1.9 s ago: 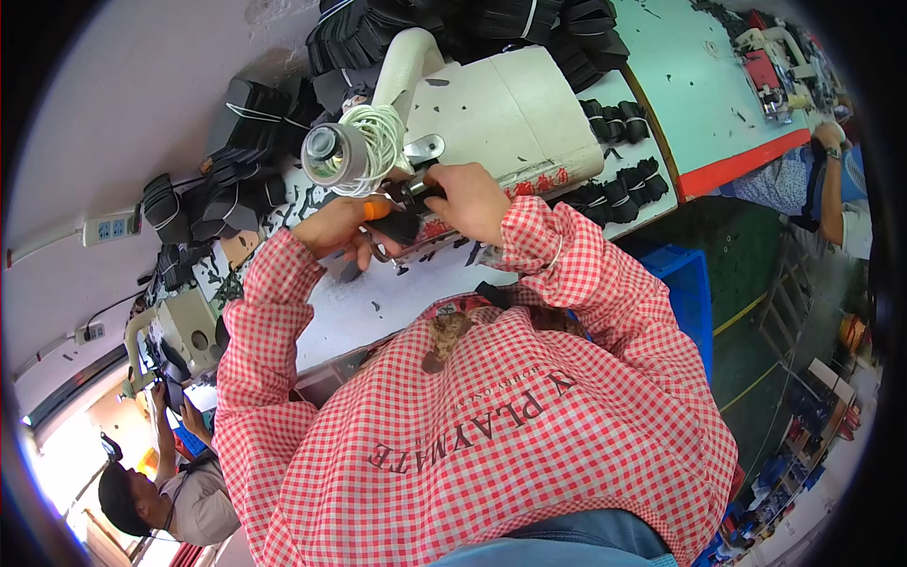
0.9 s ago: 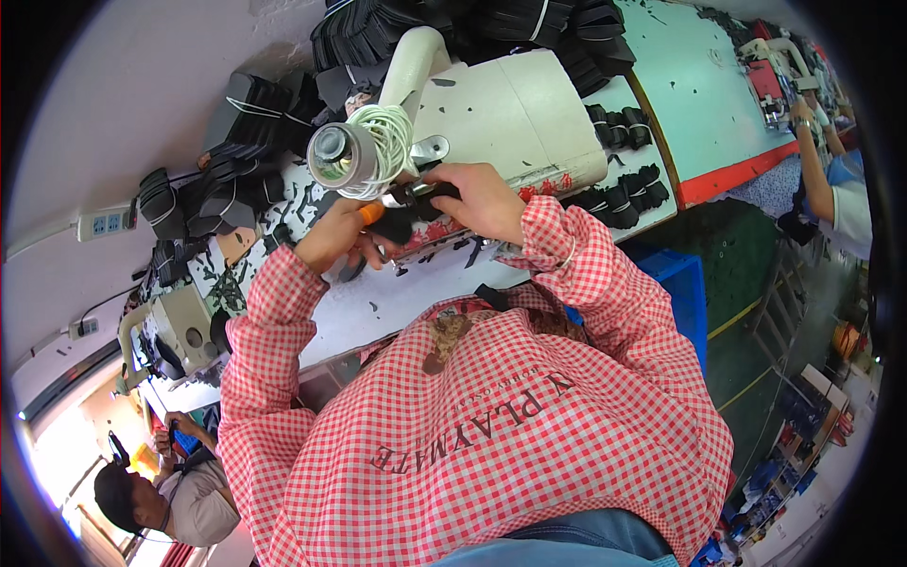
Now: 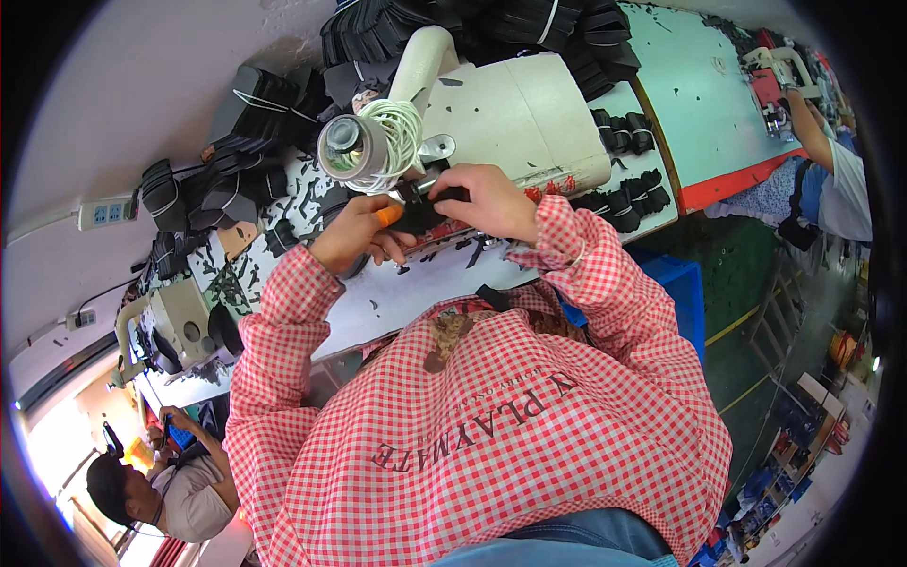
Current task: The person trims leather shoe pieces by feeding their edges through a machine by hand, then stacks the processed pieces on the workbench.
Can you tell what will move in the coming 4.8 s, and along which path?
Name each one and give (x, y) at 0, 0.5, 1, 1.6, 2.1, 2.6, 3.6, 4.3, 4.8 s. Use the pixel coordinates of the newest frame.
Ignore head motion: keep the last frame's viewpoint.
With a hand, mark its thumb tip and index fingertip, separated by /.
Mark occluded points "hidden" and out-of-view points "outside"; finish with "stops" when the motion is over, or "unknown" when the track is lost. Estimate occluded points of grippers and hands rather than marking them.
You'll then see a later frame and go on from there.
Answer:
stack of black leather pieces: (422, 213) (448, 206) (481, 164) (447, 217) (420, 236) (419, 243) (391, 229) (397, 221) (410, 221)
left hand: (389, 207)/(404, 212) (374, 206)/(390, 210) (428, 245)/(425, 230) (455, 227)/(430, 197) (420, 249)/(411, 224) (389, 229)/(423, 222) (376, 208)/(392, 224) (375, 209)/(392, 210) (384, 208)/(402, 212)
right hand: (440, 209)/(435, 194) (453, 206)/(448, 192) (473, 177)/(474, 152) (437, 237)/(446, 208) (413, 266)/(432, 199) (426, 229)/(425, 226) (434, 206)/(438, 191) (446, 210)/(444, 197) (434, 210)/(434, 197)

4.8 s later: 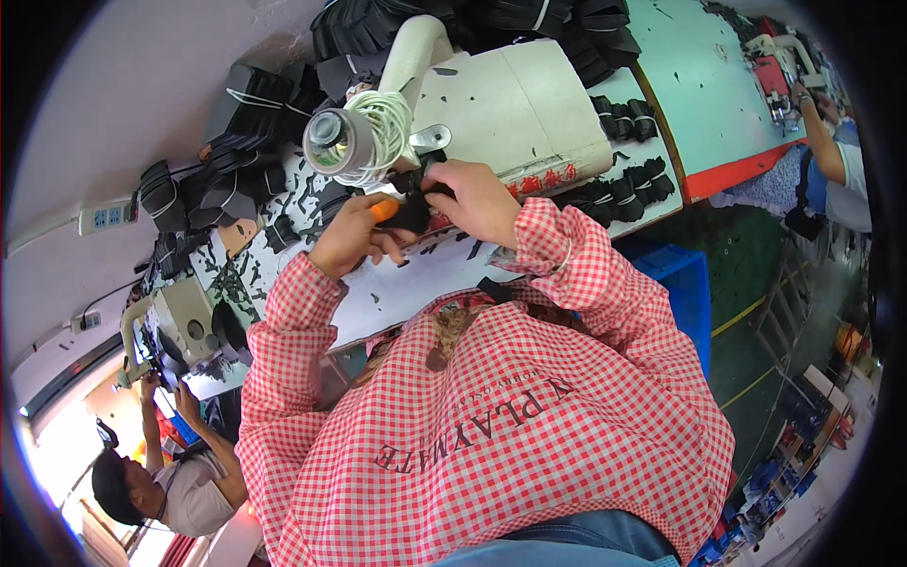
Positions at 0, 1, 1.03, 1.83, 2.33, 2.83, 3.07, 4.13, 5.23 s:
stack of black leather pieces: (408, 213) (429, 197) (437, 190) (453, 200) (501, 126) (522, 118) stops
stack of black leather pieces: (342, 241) (342, 241) (342, 241) (342, 241) (342, 241) (342, 241) (342, 241) (323, 255) (375, 293)
black leather piece: hidden hidden hidden hidden (355, 256) (357, 253) (365, 257) (323, 265) hidden
left hand: (383, 200)/(401, 203) (384, 202)/(402, 205) (377, 203)/(395, 206) (385, 202)/(393, 196) (335, 250)/(330, 245) (353, 264)/(346, 259) (353, 273)/(344, 270) (330, 260)/(340, 267) (397, 284)/(396, 287)
right hand: (433, 202)/(432, 188) (437, 202)/(431, 182) (440, 199)/(434, 179) (449, 212)/(442, 196) (509, 157)/(508, 139) (445, 286)/(443, 267) (373, 293)/(375, 270) (343, 253)/(345, 241) (458, 175)/(455, 164)

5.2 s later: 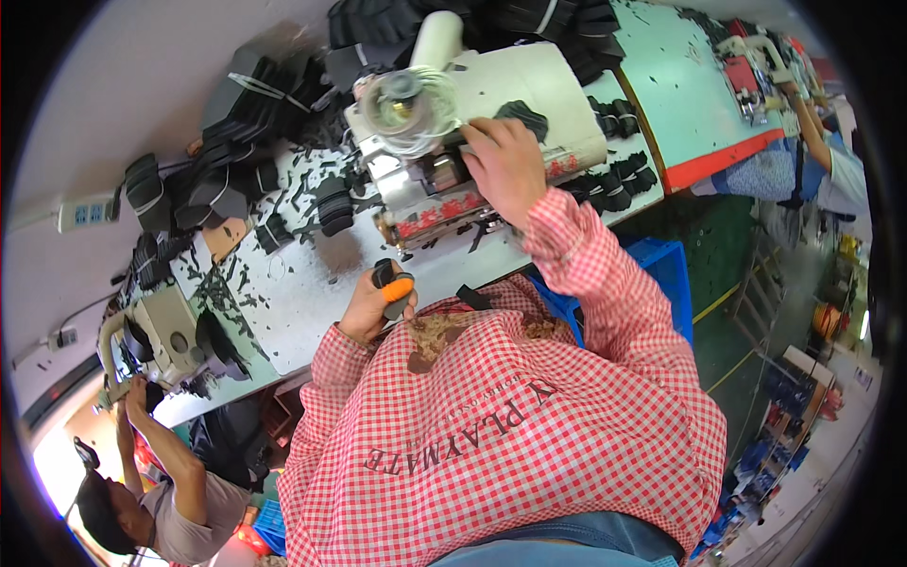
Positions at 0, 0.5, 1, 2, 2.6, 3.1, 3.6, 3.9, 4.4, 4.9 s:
stack of black leather pieces: (388, 283) (461, 251) (496, 212) (517, 150) (496, 156) (465, 206) (452, 216) (452, 205) (411, 228) (396, 202)
left hand: (404, 277)/(402, 281) (463, 235)/(468, 241) (476, 176)/(488, 185) (503, 169)/(461, 109) (490, 149)/(488, 132) (451, 223)/(447, 195) (412, 203)/(437, 197) (418, 208)/(432, 199) (391, 197)/(412, 220) (382, 183)/(395, 188)
right hand: (468, 164)/(465, 154) (522, 156)/(520, 136) (514, 200)/(515, 192) (504, 174)/(513, 145) (499, 183)/(508, 148) (461, 217)/(465, 189) (447, 215)/(440, 203) (440, 214)/(442, 200) (424, 214)/(430, 222) (452, 184)/(450, 173)

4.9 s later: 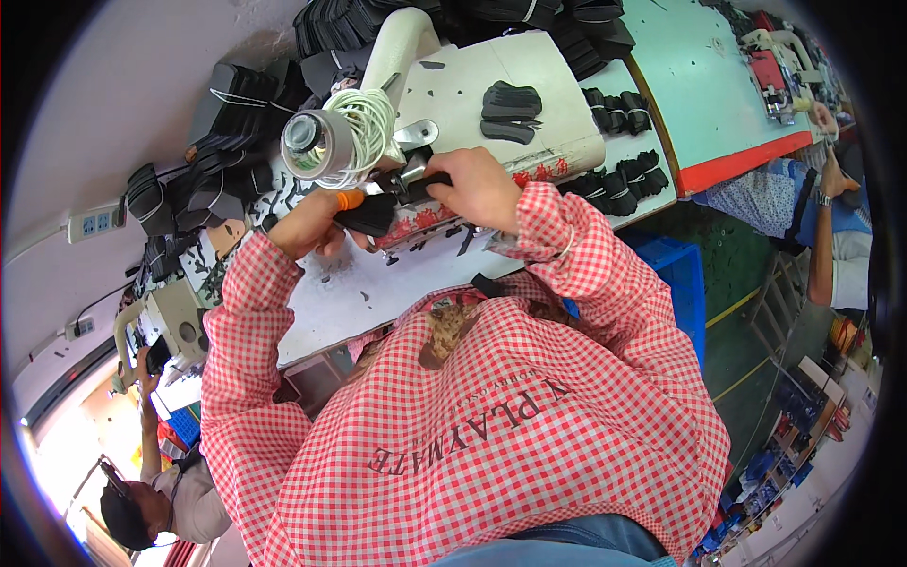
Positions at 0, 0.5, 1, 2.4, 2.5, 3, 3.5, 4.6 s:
stack of black leather pieces: (368, 214) (376, 215) (377, 216) (376, 212) (436, 197) (422, 198) (441, 189) (474, 164)
left hand: (357, 192)/(375, 194) (365, 192)/(384, 201) (363, 195)/(380, 208) (360, 198)/(374, 200) (364, 195)/(378, 196) (367, 199)/(387, 200) (361, 196)/(378, 201) (483, 182)/(441, 119)
right hand: (431, 190)/(430, 178) (431, 195)/(427, 182) (427, 186)/(421, 171) (432, 194)/(426, 178) (435, 198)/(427, 181) (433, 197)/(425, 177) (438, 197)/(431, 177) (486, 174)/(489, 148)

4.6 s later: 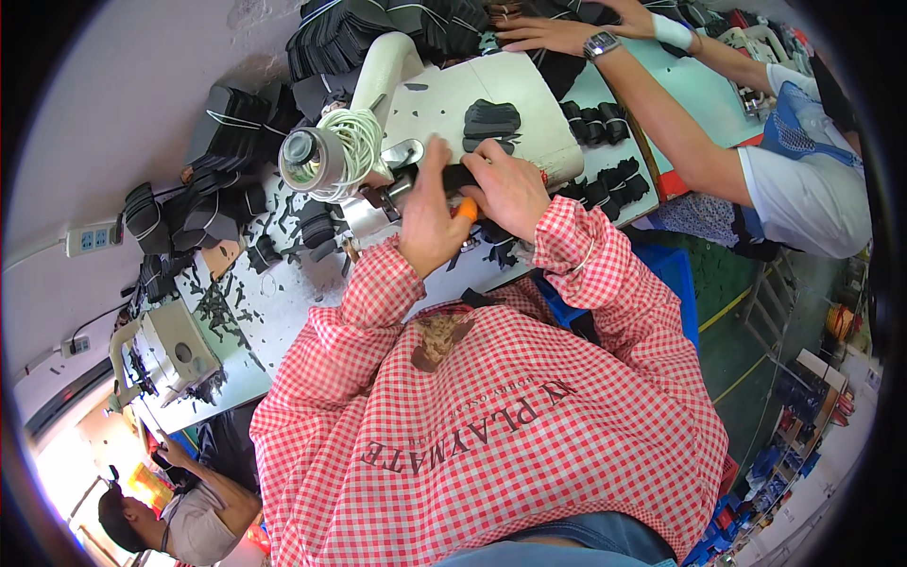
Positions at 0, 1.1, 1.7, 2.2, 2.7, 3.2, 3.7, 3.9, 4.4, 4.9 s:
stack of black leather pieces: (456, 180) (431, 212) (403, 251) (393, 247) (362, 239) (377, 269) (377, 256) (363, 236) (385, 224) (362, 230)
black leather piece: hidden hidden hidden hidden hidden hidden (427, 268) (425, 241) (413, 267) (413, 267)
left hand: (466, 197)/(423, 139) (408, 276)/(406, 266) (382, 245)/(411, 231) (375, 243)/(395, 231) (347, 219)/(369, 238) (368, 251)/(382, 272) (359, 249)/(377, 260) (339, 228)/(357, 232) (356, 217)/(379, 218) (349, 220)/(366, 221)
right hand: (468, 190)/(470, 164) (444, 208)/(444, 190) (414, 249)/(411, 231) (396, 238)/(402, 224) (402, 218)/(408, 212) (429, 219)/(427, 208) (437, 247)/(434, 242) (437, 238)/(432, 232) (414, 216)/(408, 203) (419, 211)/(412, 196)

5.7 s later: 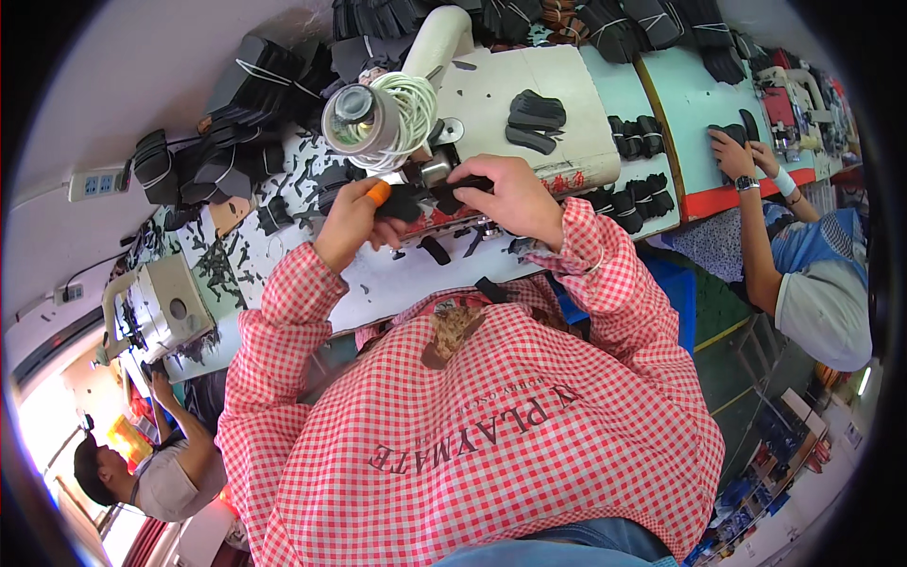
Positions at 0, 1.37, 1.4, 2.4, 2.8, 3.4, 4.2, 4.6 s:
stack of black leather pieces: (400, 204) (451, 191) (458, 191) (521, 154) stops
black leather piece: (435, 249) (435, 249) (435, 249) (427, 237) (423, 232) (426, 216) (337, 219) (345, 211)
left hand: (383, 190)/(398, 195) (379, 198)/(396, 196) (376, 198)/(392, 194) (428, 267)/(423, 263) (416, 229)/(423, 247) (406, 230)/(389, 181) (347, 310)/(345, 306) (345, 227)/(333, 218)
right hand: (455, 198)/(448, 178) (451, 200)/(445, 180) (456, 198)/(450, 178) (510, 178)/(523, 142) (501, 183)/(508, 159) (455, 238)/(442, 222) (346, 231)/(343, 210) (358, 213)/(357, 199)

